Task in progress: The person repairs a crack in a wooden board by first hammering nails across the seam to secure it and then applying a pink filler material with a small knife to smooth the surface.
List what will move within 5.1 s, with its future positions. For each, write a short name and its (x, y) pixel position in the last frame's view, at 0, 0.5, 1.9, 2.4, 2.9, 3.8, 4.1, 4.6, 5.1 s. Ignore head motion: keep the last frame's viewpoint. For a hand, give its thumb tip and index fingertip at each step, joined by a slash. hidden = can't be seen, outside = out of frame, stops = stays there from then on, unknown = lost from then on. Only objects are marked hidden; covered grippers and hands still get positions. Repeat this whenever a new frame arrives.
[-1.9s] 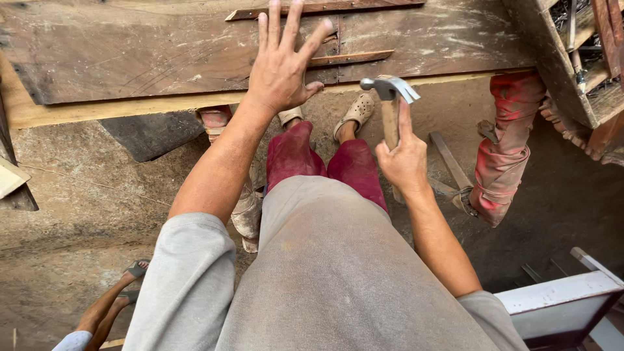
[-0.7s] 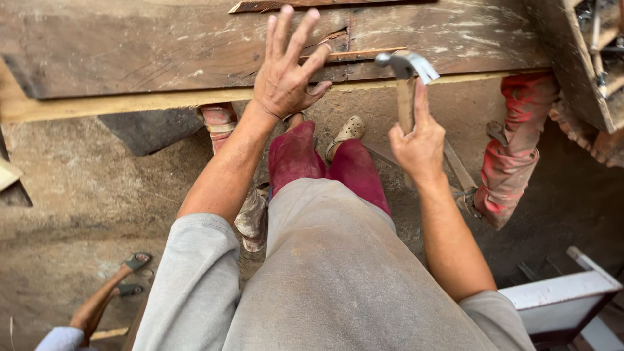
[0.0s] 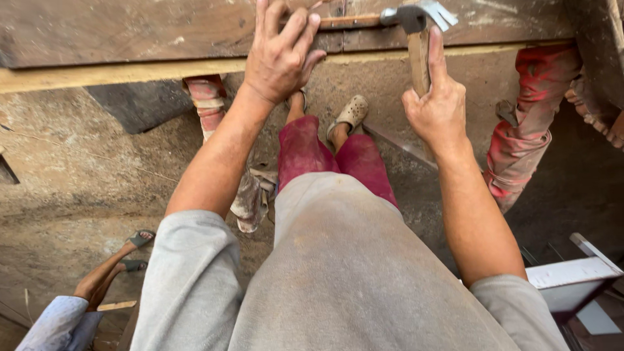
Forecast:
claw hammer with wooden handle: (419, 47) (414, 43) (382, 59) (372, 46) (399, 60) (381, 43) (378, 55) (422, 49) (435, 150)
right hand: (416, 89)/(442, 30) (409, 87)/(438, 40) (390, 85)/(394, 53) (396, 77)/(391, 34) (393, 94)/(382, 53) (396, 89)/(400, 40) (395, 89)/(405, 42) (411, 107)/(441, 48) (427, 176)/(452, 132)

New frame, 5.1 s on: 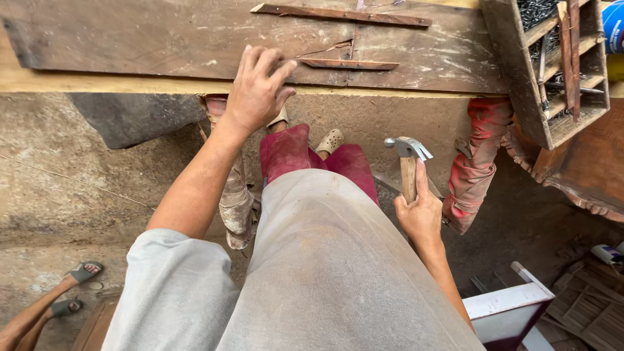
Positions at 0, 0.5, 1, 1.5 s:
claw hammer with wooden handle: (409, 171) (413, 157) (474, 149) (470, 145)
left hand: (294, 90)/(295, 61) (384, 68)/(396, 47) (495, 8)/(488, 9) outside
right hand: (401, 194)/(423, 156) (404, 180)/(431, 145) (462, 172)/(489, 139) (465, 168)/(487, 134)

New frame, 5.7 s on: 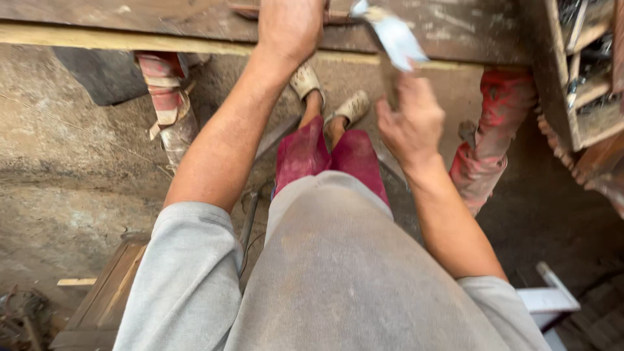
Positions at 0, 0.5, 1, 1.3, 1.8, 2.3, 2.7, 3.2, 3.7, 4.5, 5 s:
claw hammer with wooden handle: (392, 54) (407, 49) (391, 77) (426, 88) (390, 66) (419, 128) (449, 119) (459, 109) (433, 64) (371, 15) (346, 10)
right hand: (386, 92)/(402, 51) (398, 90)/(424, 48) (376, 111)/(395, 82) (403, 109)/(402, 97) (391, 110)/(411, 64) (413, 154)/(440, 116) (448, 148)/(470, 103) (469, 140)/(473, 92) (454, 98)/(443, 45) (393, 52)/outside (381, 44)/outside

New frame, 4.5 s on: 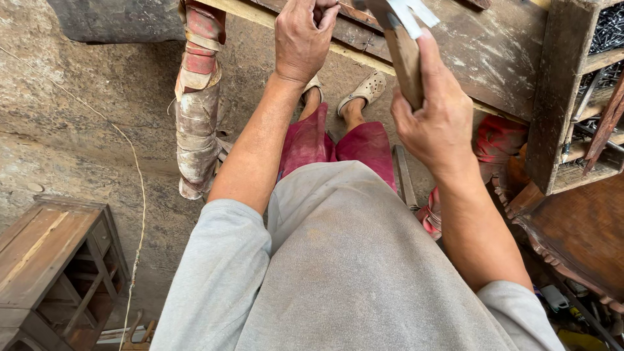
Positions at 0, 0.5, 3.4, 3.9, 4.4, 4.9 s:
claw hammer with wooden handle: (403, 51) (396, 36) (397, 4) (375, 7) (472, 33) (505, 170)
right hand: (404, 90)/(431, 41) (402, 80)/(420, 22) (423, 57)/(392, 13) (403, 65)/(376, 8) (450, 101)/(494, 34) (488, 196)/(529, 173)

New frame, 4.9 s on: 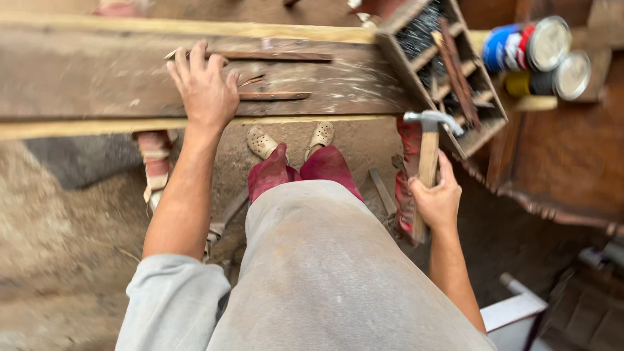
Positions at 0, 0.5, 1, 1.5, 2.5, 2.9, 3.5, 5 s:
claw hammer with wooden handle: (428, 156) (462, 91) (454, 93) (432, 125) (432, 125) (432, 125) (432, 125) hidden
wooden compartment box of nails: (444, 73) (444, 73) (444, 73) (444, 76) (432, 123) (366, 111) (106, 189) (124, 84)
left hand: (238, 76)/(226, 64) (344, 91)/(342, 75) (380, 104)/(378, 88) (403, 98)/(401, 70) (425, 110)/(373, 89) (345, 126)/(352, 127) (132, 216)/(132, 206) (105, 163)/(120, 163)
right hand: (413, 179)/(435, 149) (478, 124)/(496, 90) (491, 114)/(514, 87) (476, 126)/(470, 127) (449, 172)/(442, 174) (431, 146)/(428, 134) (168, 129)/(161, 119) (331, 160)/(331, 143)

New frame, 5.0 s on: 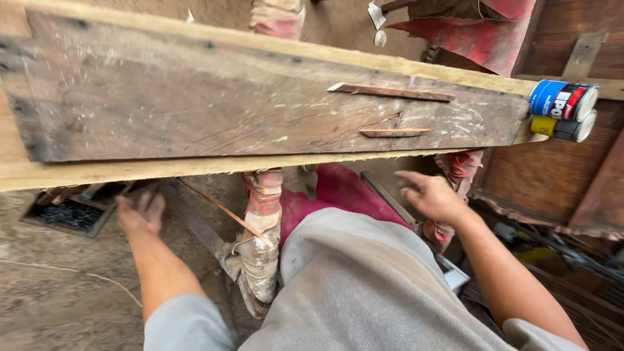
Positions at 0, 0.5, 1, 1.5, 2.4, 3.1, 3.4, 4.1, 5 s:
dark wooden board with two nailed strips: (327, 107) (327, 107) (333, 96) (338, 92) (362, 103) (392, 91) (398, 96) stops
left hand: (117, 195)/(128, 190) (238, 100)/(234, 67) (301, 73)/(289, 31) (310, 88)/(305, 23) (324, 70)/(315, 33) (337, 89)/(349, 42) (341, 79)/(346, 47) (350, 83)/(352, 55) (370, 85)/(383, 67)
right hand: (406, 193)/(400, 173) (445, 128)/(468, 94) (438, 118)/(453, 88) (475, 122)/(487, 124) unknown

